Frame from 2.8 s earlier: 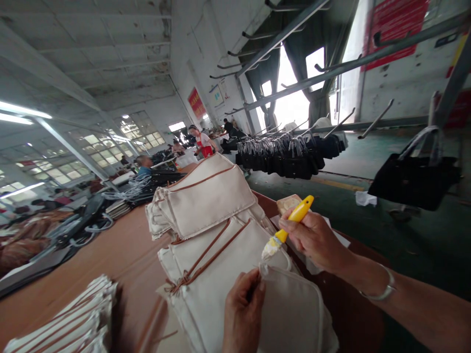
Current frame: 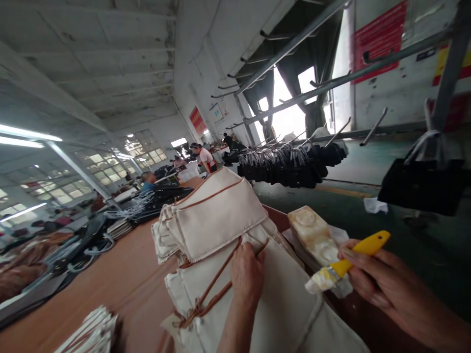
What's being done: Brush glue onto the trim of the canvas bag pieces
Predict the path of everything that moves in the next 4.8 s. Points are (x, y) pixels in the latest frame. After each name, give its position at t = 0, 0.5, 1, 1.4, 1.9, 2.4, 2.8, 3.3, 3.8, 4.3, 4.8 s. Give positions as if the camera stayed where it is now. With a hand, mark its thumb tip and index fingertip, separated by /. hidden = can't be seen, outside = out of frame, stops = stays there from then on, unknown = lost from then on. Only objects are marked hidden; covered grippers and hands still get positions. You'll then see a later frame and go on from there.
yellow glue brush: (346, 263) (334, 244) (323, 257) (331, 249) (335, 272) (407, 233) (370, 260) (373, 267) (364, 274) (297, 270) (288, 263)
cream canvas bag piece with brown trim: (271, 294) (310, 311) (326, 333) (346, 352) outside outside outside outside outside outside outside
left hand: (259, 253)/(256, 251) (288, 286)/(290, 284) (299, 302)/(302, 305) (319, 328)/(311, 331) (315, 335)/(308, 345) (180, 350)/outside (258, 348)/(258, 338) outside outside (257, 312)/(258, 316) (275, 326)/(272, 328)
right hand: (348, 252)/(360, 281) (330, 231)/(329, 239) (317, 242)/(321, 253) (327, 235)/(328, 244) (331, 259)/(334, 269) (408, 213)/(408, 227) (367, 244)/(383, 270) (370, 252)/(377, 268) (360, 257)/(371, 278) (296, 256)/(302, 263) (279, 267)/(283, 265)

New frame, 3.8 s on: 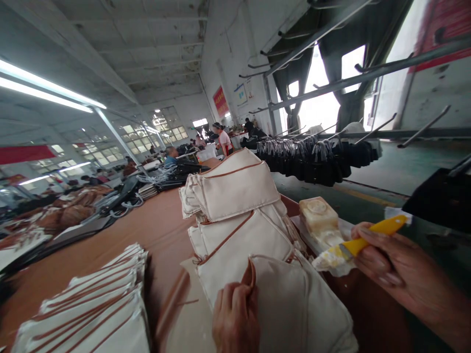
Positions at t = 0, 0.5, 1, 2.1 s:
yellow glue brush: (358, 245) (300, 235) (292, 229) (318, 249)
cream canvas bag piece with brown trim: (276, 309) (281, 304) (294, 307) (314, 316)
left hand: (249, 291)/(252, 293) (258, 264)/(258, 268) (272, 273)/(269, 276) (291, 296)/(293, 291)
right hand: (359, 232)/(364, 249) (301, 223)/(305, 231) (285, 231)/(288, 231) (313, 243)/(316, 250)

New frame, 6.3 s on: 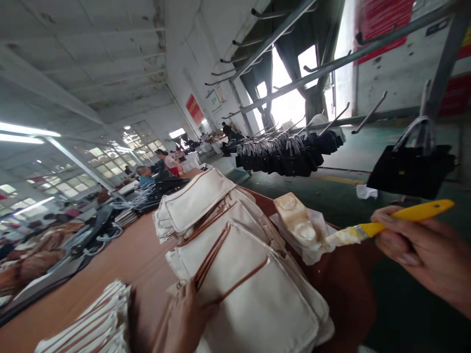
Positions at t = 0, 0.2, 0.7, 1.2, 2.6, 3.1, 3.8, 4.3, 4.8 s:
yellow glue brush: (379, 227) (368, 227) (320, 219) (320, 232) (294, 228) (294, 251) (335, 202) (313, 228) (279, 228)
cream canvas bag piece with brown trim: (265, 309) (265, 309) (277, 297) (266, 295) (277, 313) (282, 322) (257, 305) (243, 295) (250, 289)
left hand: (206, 302)/(194, 278) (217, 299)/(210, 271) (262, 277)/(263, 275) (245, 278)/(245, 288) (269, 298)/(271, 290) (272, 302)/(275, 298) unknown
right hand: (384, 218)/(382, 224) (363, 219)/(361, 224) (309, 223)/(311, 228) (313, 234)/(311, 236) (285, 224)/(290, 231) (283, 241)/(290, 247) (332, 191)/(338, 203) (310, 217)/(316, 226) (278, 218)/(282, 224)

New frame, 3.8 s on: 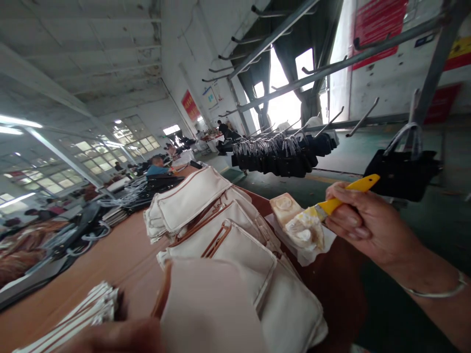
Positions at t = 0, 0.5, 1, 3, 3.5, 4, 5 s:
yellow glue brush: (335, 203) (311, 229) (276, 229) hidden hidden hidden (316, 246)
cream canvas bag piece with brown trim: (252, 308) (238, 298) (245, 292) outside outside outside hidden
cream canvas bag piece with brown trim: (247, 260) (247, 260) (247, 260) (247, 260) (247, 260) (202, 291) (261, 283)
right hand: (332, 193)/(338, 204) (308, 218)/(314, 227) (275, 218)/(280, 225) unknown

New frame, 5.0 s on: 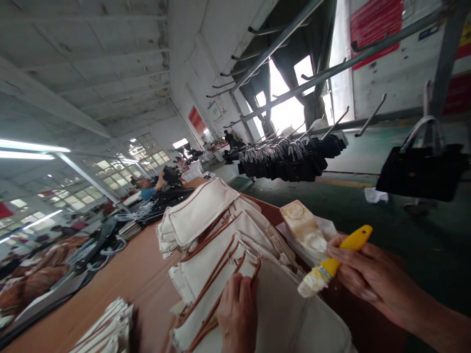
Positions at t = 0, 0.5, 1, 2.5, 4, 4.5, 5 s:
yellow glue brush: (335, 261) (341, 254) (339, 252) (292, 247) (326, 233) (343, 251) (320, 244)
cream canvas bag piece with brown trim: (276, 309) (294, 321) hidden (294, 336) hidden (240, 324) (254, 316)
left hand: (251, 282)/(251, 283) (248, 307)/(258, 304) unknown
right hand: (333, 247)/(330, 254) (339, 242)/(337, 249) (338, 240)/(343, 252) (285, 240)/(290, 247) (319, 236)/(319, 241) (335, 259)/(329, 257) unknown

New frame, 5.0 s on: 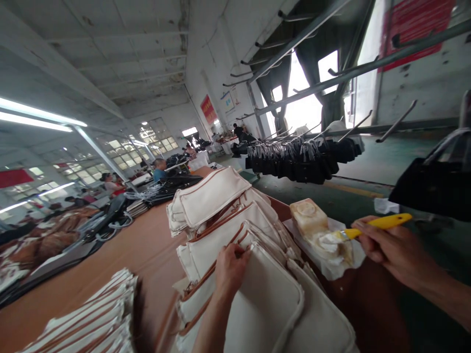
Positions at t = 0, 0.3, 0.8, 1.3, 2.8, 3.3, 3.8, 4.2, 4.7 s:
yellow glue brush: (336, 240) (321, 231) (310, 238) (301, 250) hidden hidden hidden (351, 252) (357, 249)
cream canvas bag piece with brown trim: (261, 299) (272, 302) (281, 312) (290, 320) outside outside outside hidden hidden
cream canvas bag piece with brown trim: (255, 268) (255, 268) (255, 268) (255, 268) (255, 268) (255, 268) (221, 320) (274, 282) (288, 292)
left hand: (247, 251)/(243, 254) (256, 262)/(252, 259) (265, 268)/(260, 264) (280, 285)/(275, 286) (262, 352)/outside outside (225, 267)/(225, 263) (250, 264)/(247, 263) (250, 280)/(246, 284)

